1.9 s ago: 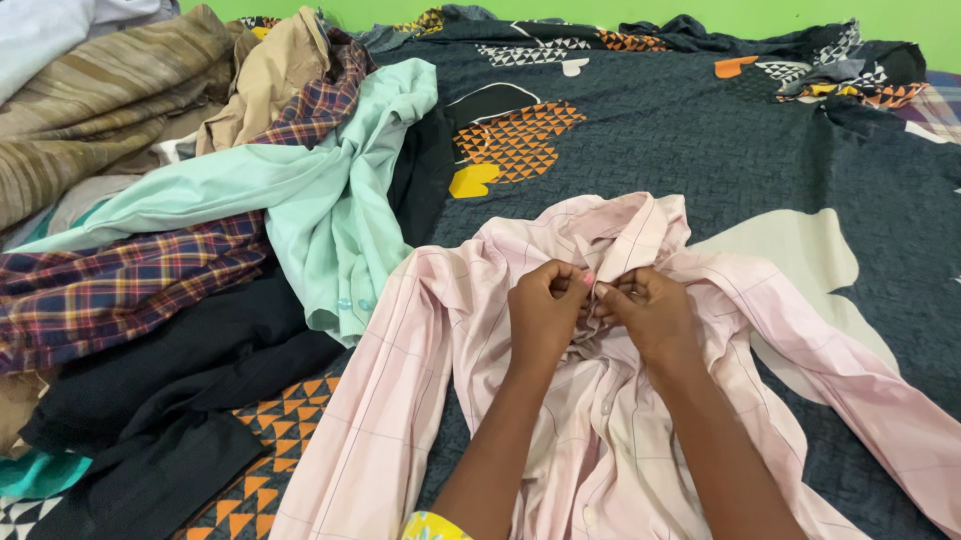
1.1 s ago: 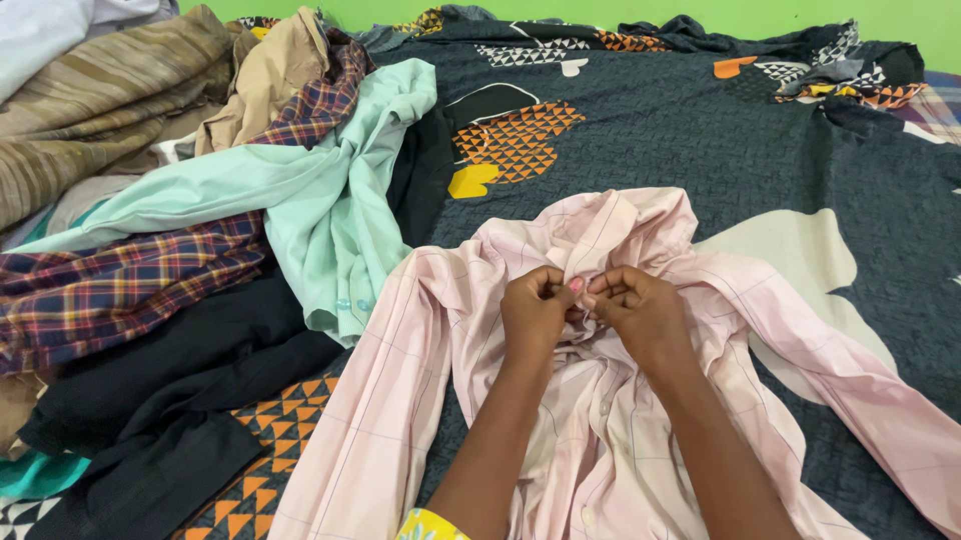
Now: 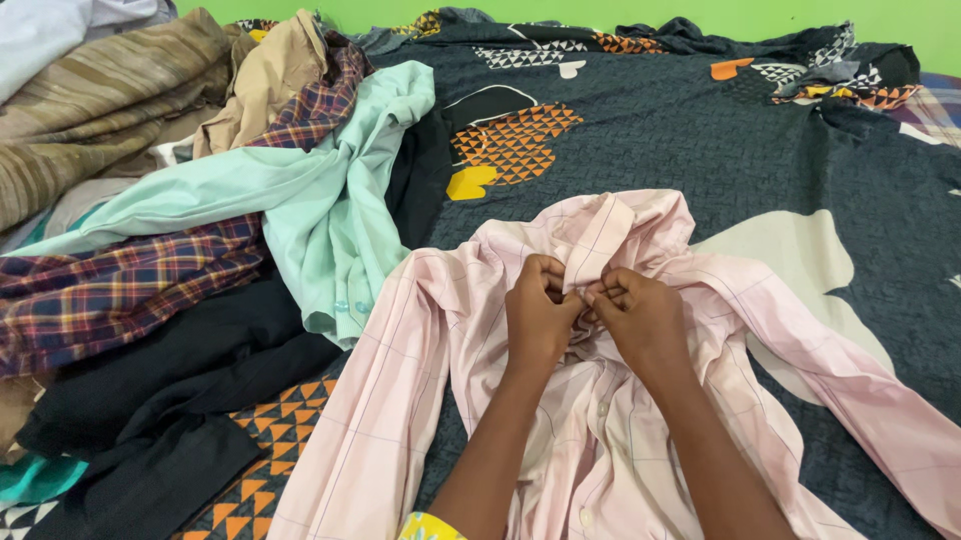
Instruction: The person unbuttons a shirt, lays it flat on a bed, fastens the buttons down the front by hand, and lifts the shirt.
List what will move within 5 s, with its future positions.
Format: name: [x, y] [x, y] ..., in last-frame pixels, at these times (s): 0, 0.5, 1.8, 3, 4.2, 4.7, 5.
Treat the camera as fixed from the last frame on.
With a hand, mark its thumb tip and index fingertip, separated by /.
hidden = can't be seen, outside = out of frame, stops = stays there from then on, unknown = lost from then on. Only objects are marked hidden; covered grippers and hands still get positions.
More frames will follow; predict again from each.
left hand: [582, 290]/[564, 277] [584, 291]/[561, 266] [574, 312]/[588, 289] [479, 300]/[468, 273] [550, 315]/[545, 302] [537, 289]/[534, 286] [520, 249]/[513, 256]
right hand: [590, 295]/[596, 295] [592, 295]/[601, 299] [626, 283]/[622, 288] [672, 291]/[678, 288] [674, 262]/[679, 255] [679, 283]/[679, 263] [693, 268]/[702, 250]

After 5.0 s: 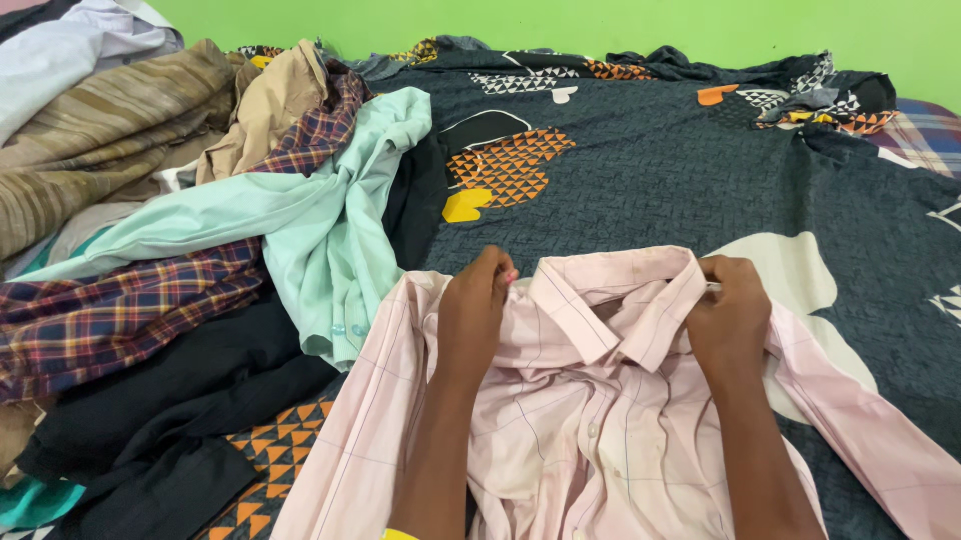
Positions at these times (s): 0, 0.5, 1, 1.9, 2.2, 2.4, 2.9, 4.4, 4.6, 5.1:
pink checked shirt: [593, 432] [592, 430] [592, 428] [591, 422] [593, 422] [595, 436] [587, 418] outside outside outside
left hand: [512, 268]/[507, 275] [539, 299]/[538, 287] [504, 269]/[500, 264] [506, 285]/[498, 284] [500, 288]/[498, 288] [492, 300]/[481, 299] [416, 145]/[404, 123] unknown
right hand: [682, 286]/[691, 268] [715, 294]/[713, 283] [697, 285]/[694, 268] [680, 314]/[680, 321] [691, 293]/[687, 300] [719, 290]/[717, 284] [825, 180]/[809, 139] outside outside unknown

